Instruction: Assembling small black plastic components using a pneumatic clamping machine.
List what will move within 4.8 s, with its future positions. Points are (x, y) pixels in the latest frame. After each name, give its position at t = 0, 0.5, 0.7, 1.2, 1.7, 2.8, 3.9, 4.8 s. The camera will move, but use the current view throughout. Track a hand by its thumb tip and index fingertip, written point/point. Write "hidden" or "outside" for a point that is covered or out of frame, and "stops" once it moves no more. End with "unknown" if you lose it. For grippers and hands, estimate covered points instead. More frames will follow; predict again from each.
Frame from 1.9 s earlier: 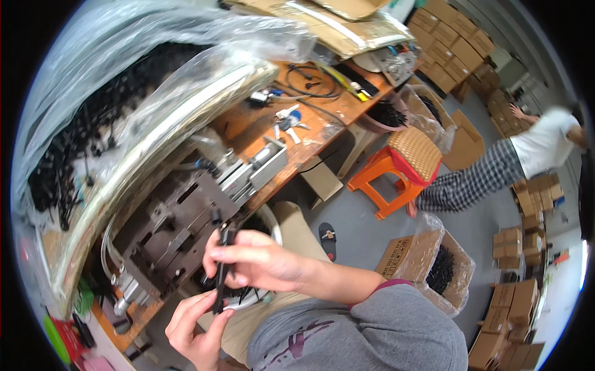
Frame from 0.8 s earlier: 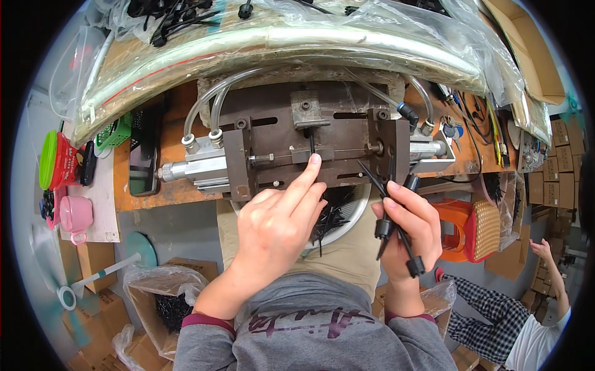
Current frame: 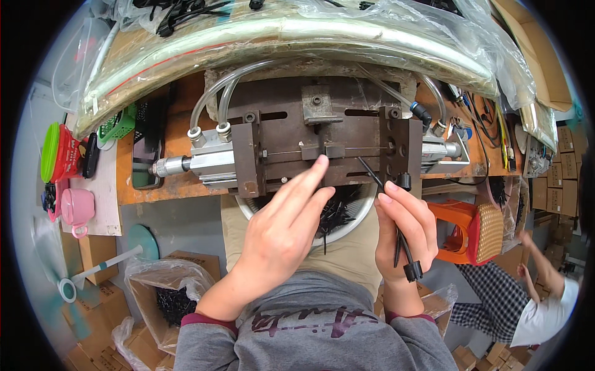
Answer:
first bunch of black plastic stems: (400, 223) (402, 236) (390, 229) (425, 202) (400, 208) (424, 187) (325, 154) hidden
black plastic stem with cap: (322, 150) (323, 149) (327, 162) hidden hidden hidden hidden hidden
black plastic stem with cap: hidden hidden hidden (319, 160) (324, 146) hidden hidden hidden
left hand: (316, 208)/(330, 190) (315, 208)/(325, 189) (348, 260)/(355, 220) (323, 221)/(325, 203) (323, 207)/(326, 188) (324, 207)/(326, 191) (313, 263)/(313, 251) (322, 262)/(332, 241)
right hand: (375, 202)/(385, 194) (376, 210)/(390, 202) (378, 220)/(382, 200) (412, 195)/(420, 185) (406, 199)/(405, 188) (471, 221)/(439, 169) (330, 209)/(327, 192) (254, 6)/outside

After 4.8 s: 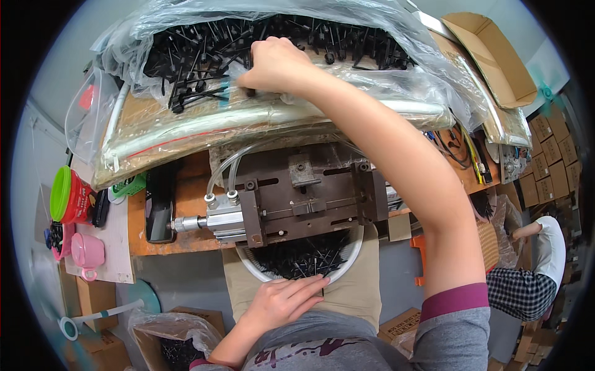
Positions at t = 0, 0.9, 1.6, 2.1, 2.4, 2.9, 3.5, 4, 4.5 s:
second bunch of black plastic stems: hidden hidden (346, 39) (367, 130) (336, 239) (326, 247) (400, 223) (400, 234) (378, 247)
left hand: (320, 298)/(326, 279) (323, 297)/(330, 283) (322, 299)/(327, 285) (317, 282)/(308, 251) (305, 270)/(301, 243) (287, 271)/(295, 244) (312, 264)/(305, 247) (321, 249)/(316, 237) (319, 247)/(315, 235)
right hand: (244, 85)/(259, 65) (322, 69)/(303, 46) (336, 58)/(338, 50) (361, 120)/(357, 117) (332, 236)/(326, 231) (338, 244)/(328, 242) (390, 226)/(393, 218) (378, 239)/(391, 228) (367, 252)/(369, 238)

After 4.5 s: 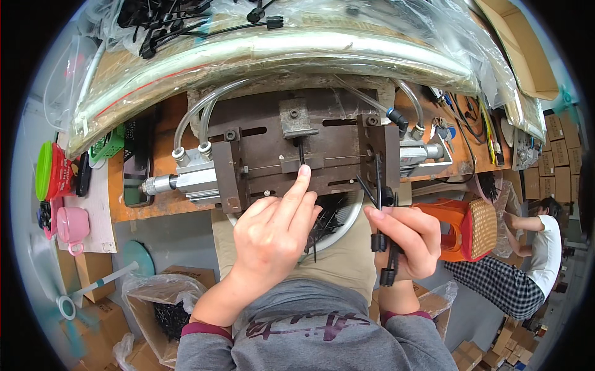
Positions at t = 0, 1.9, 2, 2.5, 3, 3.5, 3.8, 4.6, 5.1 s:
second bunch of black plastic stems: (384, 223) (397, 194) (397, 194) (390, 194) (329, 211) (363, 223) (382, 221) (349, 196) (319, 196)
black plastic stem with cap: hidden hidden hidden hidden hidden (315, 173) hidden hidden (270, 229)
left hand: (312, 212)/(308, 198) (310, 228)/(306, 212) (308, 225)/(306, 209) (312, 217)/(309, 196) (330, 246)/(332, 224) (302, 227)/(307, 204) (295, 221)/(303, 199) (297, 248)/(299, 243) (272, 233)/(275, 225)
right hand: (370, 226)/(374, 211) (405, 204)/(407, 184) (405, 205)/(407, 186) (387, 210)/(388, 191) (333, 247)/(322, 207) (372, 277)/(355, 202) (394, 265)/(379, 190) (331, 231)/(343, 211) (313, 230)/(315, 214)

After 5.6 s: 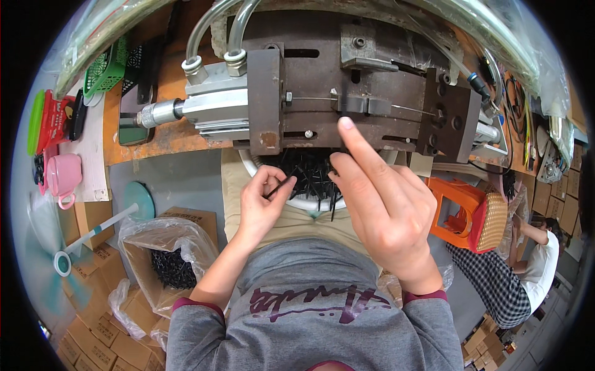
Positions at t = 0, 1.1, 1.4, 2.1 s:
second bunch of black plastic stems: hidden (364, 126) (351, 191) (328, 218)
black plastic stem with cap: (278, 187) (288, 183) (290, 182) (295, 212)
left hand: (292, 182)/(282, 183) (309, 186)/(313, 181) (306, 186)/(307, 179) (323, 229)/(327, 213)
right hand: (355, 179)/(356, 158) (362, 172)/(369, 154) (345, 224)/(354, 207) (345, 199)/(339, 195)

